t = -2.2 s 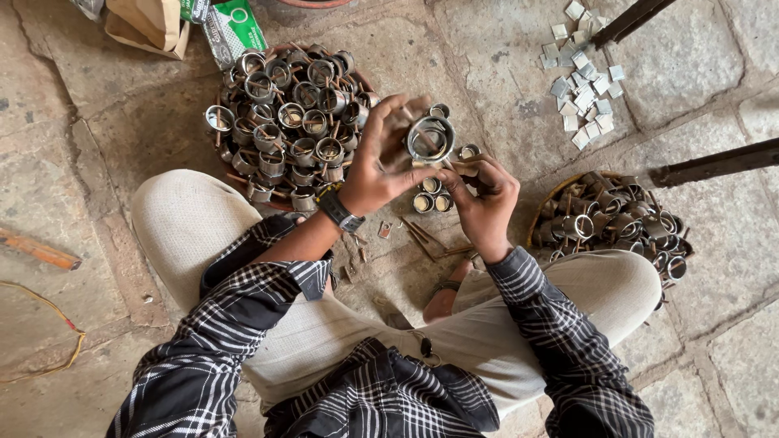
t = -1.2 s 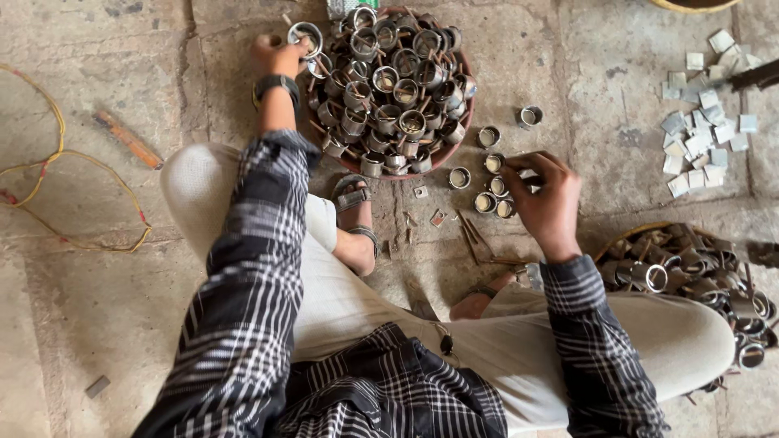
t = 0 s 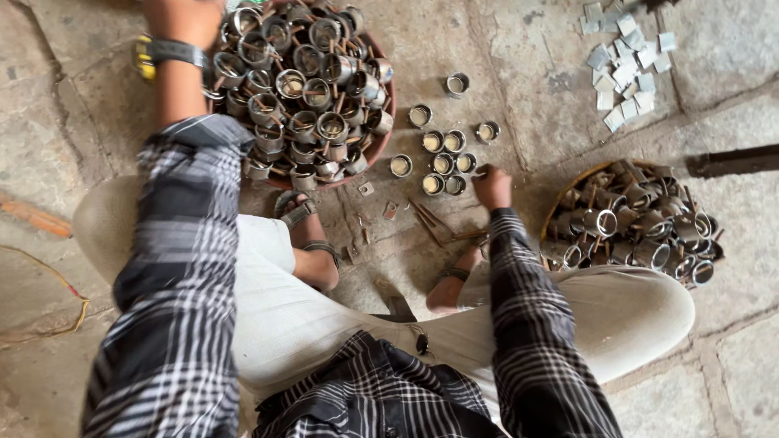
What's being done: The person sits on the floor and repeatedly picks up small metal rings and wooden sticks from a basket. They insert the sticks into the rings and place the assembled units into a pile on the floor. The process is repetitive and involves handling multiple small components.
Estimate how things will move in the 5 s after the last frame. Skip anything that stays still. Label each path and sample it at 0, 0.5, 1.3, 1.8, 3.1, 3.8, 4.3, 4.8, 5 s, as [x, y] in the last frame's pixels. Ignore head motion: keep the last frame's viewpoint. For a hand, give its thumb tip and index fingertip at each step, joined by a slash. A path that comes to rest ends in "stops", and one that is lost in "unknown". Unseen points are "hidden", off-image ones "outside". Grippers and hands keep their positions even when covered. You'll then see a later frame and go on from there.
large metal ring: hidden hidden [422, 139] [432, 129] [444, 88] [462, 123] [467, 133] [479, 153] [473, 150]
thin brown stick: hidden hidden hidden hidden [475, 166] [472, 168] [474, 161] [465, 148] [469, 128]
right hand: [470, 172]/[476, 166] [465, 190]/[467, 188] [441, 169]/[439, 160] [455, 193]/[457, 193] [486, 205]/[480, 185] [481, 205]/[475, 183] [481, 201]/[477, 178] [490, 185]/[496, 178] [477, 183]/[484, 179]

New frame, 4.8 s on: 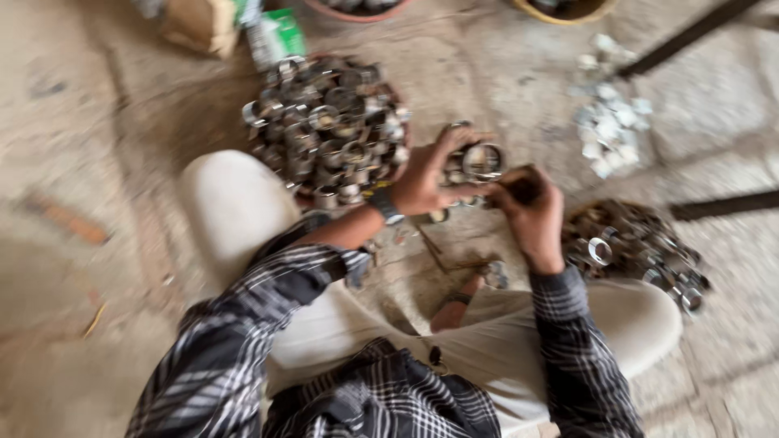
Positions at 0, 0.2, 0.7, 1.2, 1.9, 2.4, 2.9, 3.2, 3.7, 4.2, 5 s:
large metal ring: [481, 161] [474, 166] [459, 167] [423, 136] [347, 89] hidden hidden hidden hidden hidden hidden
large metal ring: hidden hidden hidden hidden hidden hidden [314, 29] [396, 141] [371, 69] [376, 52] [419, 69]
thin brown stick: [470, 158] [471, 147] [456, 155] [415, 122] hidden hidden hidden hidden hidden hidden hidden
thin brown stick: hidden hidden hidden hidden hidden hidden hidden hidden [419, 241] [422, 247] [444, 132]
small metal ring: [407, 201] [407, 201] [407, 201] [407, 201] [407, 201] [407, 201] [404, 194] [406, 176] [409, 134] [415, 64] [431, 84]
left hand: [480, 188]/[467, 133] [473, 166]/[466, 141] [460, 165]/[452, 152] [423, 117]/[402, 104] [191, 3]/[179, 2] [242, 12]/[228, 14] [383, 63]/[378, 53] [410, 168]/[424, 141] [413, 97]/[410, 90] [418, 87]/[406, 71] [434, 113]/[424, 95]
right hand: [490, 189]/[495, 183] [479, 190]/[485, 187] [468, 183]/[470, 177] [433, 145]/[432, 144] [335, 105]/[340, 102] [432, 153]/[432, 148] [408, 198]/[407, 193] [434, 169]/[428, 161] [427, 227]/[428, 223] [421, 239]/[427, 240] [454, 166]/[451, 152]

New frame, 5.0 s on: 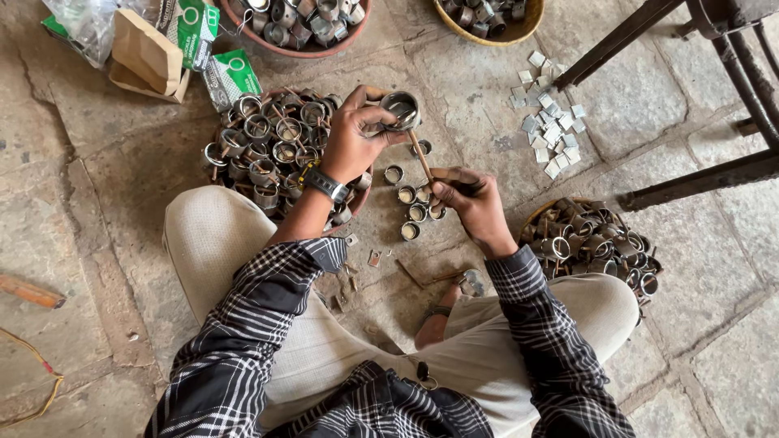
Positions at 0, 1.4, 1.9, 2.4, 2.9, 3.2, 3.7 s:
large metal ring: [399, 111] [391, 173] [260, 142] [252, 140] [270, 132] stops
large metal ring: hidden hidden hidden hidden hidden [378, 166] [385, 141]
thin brown stick: [421, 157] [399, 158] [359, 149] [316, 140] [269, 130] stops
small metal ring: [399, 112] [410, 163] hidden hidden hidden hidden hidden
small metal ring: [410, 230] [410, 230] [410, 230] [410, 230] [390, 211] [402, 178] hidden
left hand: [407, 139]/[395, 123] [416, 161]/[403, 145] [265, 139]/[253, 137] [245, 148]/[225, 151] [376, 185]/[376, 161] [389, 175]/[377, 166] [379, 153]/[374, 141]
right hand: [435, 187]/[429, 174] [416, 184]/[417, 181] [426, 184]/[430, 177] [426, 228]/[423, 221] [398, 216]/[396, 215] [413, 178]/[406, 169] [415, 255]/[415, 254]

